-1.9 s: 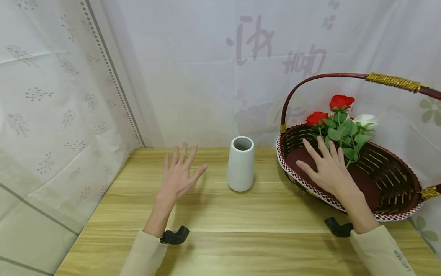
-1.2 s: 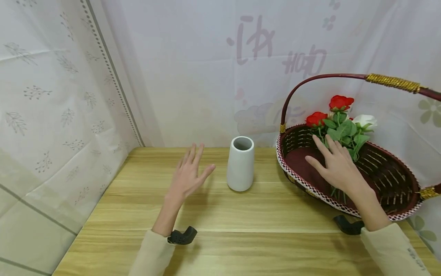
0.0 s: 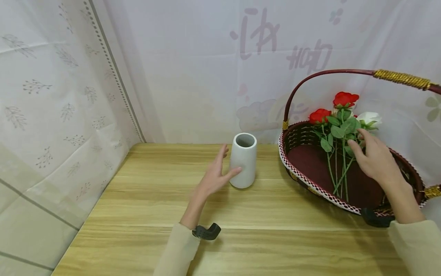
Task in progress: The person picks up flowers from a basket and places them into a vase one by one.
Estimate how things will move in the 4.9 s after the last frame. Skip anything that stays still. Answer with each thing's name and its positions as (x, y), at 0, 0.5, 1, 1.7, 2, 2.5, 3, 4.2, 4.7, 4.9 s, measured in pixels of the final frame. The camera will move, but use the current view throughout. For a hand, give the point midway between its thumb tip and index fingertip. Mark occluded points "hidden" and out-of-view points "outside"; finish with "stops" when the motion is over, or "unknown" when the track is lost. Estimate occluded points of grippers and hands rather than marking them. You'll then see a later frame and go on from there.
white rose with leafy stem: (365, 127) (365, 127) (365, 127) (365, 127) (360, 141) (357, 141) (359, 140) (357, 128) (345, 122) (343, 120)
left hand: (228, 156) (235, 157) (239, 157) stops
right hand: (352, 133) (365, 136) (367, 146) (360, 155) (355, 155) (354, 156) (355, 154) (365, 139) (357, 132) (353, 131)

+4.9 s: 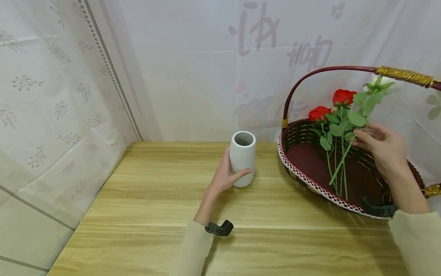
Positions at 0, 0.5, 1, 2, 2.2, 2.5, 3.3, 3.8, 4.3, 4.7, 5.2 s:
white rose with leafy stem: (360, 119) (347, 119) (329, 126) (298, 119) (293, 112) (286, 104) (267, 82) (255, 71) (244, 63) (235, 76) (228, 93)
right hand: (354, 129) (343, 131) (323, 140) (293, 138) (289, 130) (283, 122) (263, 99) (249, 86) (238, 79) (231, 89) (226, 106)

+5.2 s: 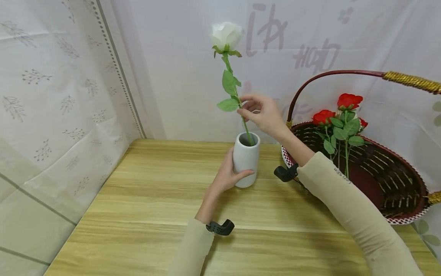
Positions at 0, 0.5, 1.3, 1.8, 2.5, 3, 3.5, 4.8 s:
white rose with leafy stem: (236, 93) (233, 105) (230, 115) (231, 120) (232, 121) (233, 124) (234, 126) (237, 130)
right hand: (233, 106) (232, 116) (232, 126) (232, 131) (234, 131) (236, 131) (239, 132) (253, 131)

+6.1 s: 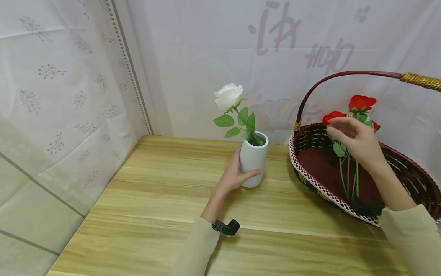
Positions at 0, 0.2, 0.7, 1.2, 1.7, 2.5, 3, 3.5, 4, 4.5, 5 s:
large red rose with leafy stem: (360, 117) (360, 117) (360, 117) (360, 117) (360, 117) (356, 138) (359, 138) (367, 131) (378, 123) (377, 114) (364, 118)
right hand: (326, 128) (336, 127) (354, 127) (366, 133) (363, 146) (352, 155) (354, 154) (360, 147) (368, 133) (366, 125) unknown

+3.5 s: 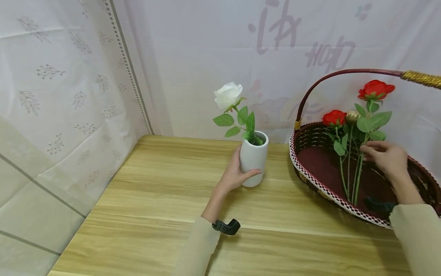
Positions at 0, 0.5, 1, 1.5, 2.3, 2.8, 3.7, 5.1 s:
large red rose with leafy stem: (367, 130) (379, 122) (378, 113) (365, 117) (341, 124) (326, 130) (301, 128) (317, 60)
right hand: (360, 146) (368, 132) (367, 123) unknown

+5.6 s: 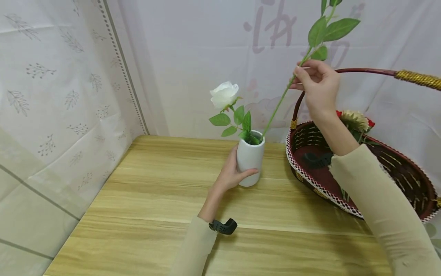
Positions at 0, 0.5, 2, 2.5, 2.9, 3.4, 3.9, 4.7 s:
large red rose with leafy stem: (309, 52) (284, 59) (252, 102) (251, 108) (250, 111) stops
right hand: (293, 66) (270, 76) (247, 115) (246, 121) (246, 125) (246, 128) (247, 127) (264, 129)

